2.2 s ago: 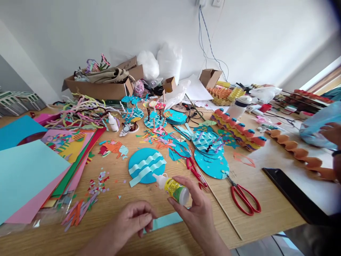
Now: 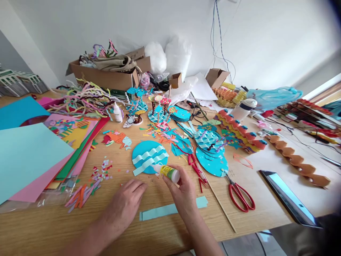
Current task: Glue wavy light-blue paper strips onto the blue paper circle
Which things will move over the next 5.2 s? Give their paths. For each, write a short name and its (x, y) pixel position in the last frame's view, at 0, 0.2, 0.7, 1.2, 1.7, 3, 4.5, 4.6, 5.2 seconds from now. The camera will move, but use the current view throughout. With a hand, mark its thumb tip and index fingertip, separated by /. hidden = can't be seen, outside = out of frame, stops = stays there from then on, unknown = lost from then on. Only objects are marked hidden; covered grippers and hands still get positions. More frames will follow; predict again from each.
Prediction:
glue bottle with yellow label: (168, 172) (165, 174) (159, 179) (160, 178) (177, 183) (177, 192) (172, 196) (171, 195) (178, 197)
left hand: (137, 190)/(150, 186) (141, 192)/(154, 183) (147, 188)/(154, 178) (145, 187)/(155, 178) (146, 187)/(155, 185) (147, 176)/(151, 172) (148, 177)/(151, 176) (147, 175)/(151, 174) (148, 179)/(151, 179)
right hand: (164, 175)/(167, 168) (162, 178)/(164, 170) (159, 186)/(155, 178) (167, 187)/(154, 179) (184, 186)/(180, 178) (181, 199)/(178, 185) (184, 205)/(173, 191) (183, 205)/(171, 191) (179, 208)/(178, 187)

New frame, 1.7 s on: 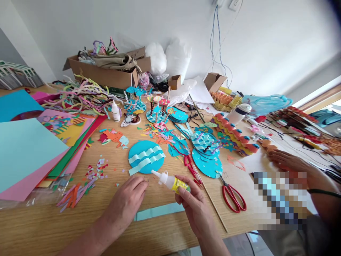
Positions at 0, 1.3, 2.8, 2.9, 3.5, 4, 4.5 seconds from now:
glue bottle with yellow label: (173, 183) (172, 192) (167, 195) (167, 195) (173, 196) (171, 195) (170, 196)
left hand: (142, 187)/(151, 185) (144, 175)/(148, 171) (145, 176)/(148, 176) (143, 175)/(147, 174) (145, 179)/(148, 179) (144, 175)/(146, 174) (145, 177)/(146, 176)
right hand: (180, 186)/(176, 178) (176, 199)/(174, 185) (180, 205)/(169, 191) (179, 204)/(168, 191) (174, 207)/(174, 187) (175, 204)/(171, 187) (177, 200)/(169, 191)

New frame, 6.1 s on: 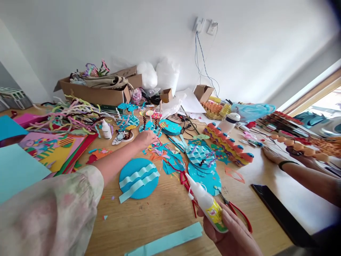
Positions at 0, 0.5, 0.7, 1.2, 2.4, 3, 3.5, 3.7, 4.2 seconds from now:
glue bottle with yellow label: (208, 205) (204, 199) (202, 197) (200, 198) (196, 201) (196, 201) (202, 203) (199, 205) (168, 204)
left hand: (158, 140)/(157, 138) (154, 142)/(155, 138) (154, 143)/(154, 139) (156, 142)/(157, 139) (150, 137)/(157, 134) (155, 133)/(156, 133) (155, 168)/(162, 164) (125, 206)/(135, 208) (121, 219)/(133, 209)

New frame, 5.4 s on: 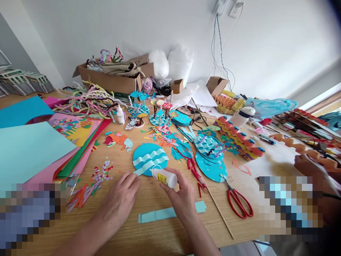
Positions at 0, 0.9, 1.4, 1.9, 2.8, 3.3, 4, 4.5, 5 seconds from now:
glue bottle with yellow label: (165, 177) (164, 173) (163, 173) (158, 180) (169, 173) (164, 173) (164, 174) (163, 175) (156, 181)
left hand: (132, 188)/(144, 182) (135, 183)/(142, 173) stops
right hand: (161, 182)/(165, 172) (160, 176)/(163, 170) (159, 176)/(162, 170) (160, 182)/(155, 176) (166, 175)/(170, 169) (159, 178)/(163, 169) (159, 178)/(162, 171) (158, 177)/(161, 173) (160, 182)/(150, 180)

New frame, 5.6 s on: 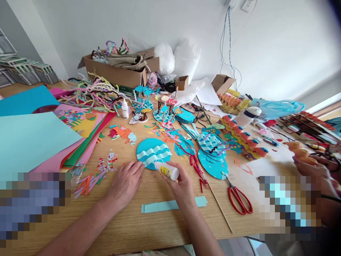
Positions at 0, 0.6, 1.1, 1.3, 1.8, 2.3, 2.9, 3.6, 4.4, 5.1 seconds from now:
glue bottle with yellow label: (167, 171) (171, 167) (170, 163) (168, 163) (167, 164) (167, 164) (172, 165) (170, 165) (168, 165) (177, 163)
left hand: (140, 174)/(146, 167) (139, 174)/(145, 167) (139, 175)/(146, 167) (139, 175)/(145, 167) (141, 175)/(146, 167) (140, 175)/(146, 167) (139, 175)/(145, 167) (140, 174)/(145, 166) (139, 174)/(145, 166) (151, 180)/(155, 170)
right hand: (163, 175)/(167, 165) (166, 170)/(170, 162) (164, 165)/(168, 161) (161, 166)/(166, 161) (161, 166)/(165, 162) (161, 165)/(164, 164) (168, 167)/(171, 163) (166, 167)/(169, 162) (165, 168)/(169, 162) (185, 165)/(183, 163)

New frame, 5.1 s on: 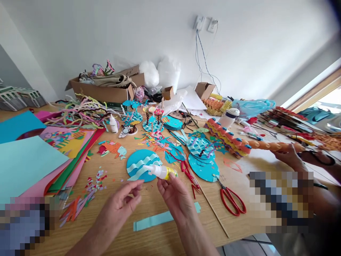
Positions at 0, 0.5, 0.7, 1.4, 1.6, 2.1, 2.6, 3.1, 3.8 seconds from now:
glue bottle with yellow label: (164, 172) (138, 159) (133, 127) (138, 128) stops
wooden skewer: (205, 199) (205, 199) (205, 199) (203, 193) (202, 191) (203, 196) (217, 196) (163, 207) (184, 206)
left hand: (139, 194)/(143, 183) (143, 163)/(141, 155) (138, 133)/(135, 128) unknown
right hand: (170, 173)/(169, 171) (152, 174)/(149, 169) (166, 181)/(164, 177) unknown

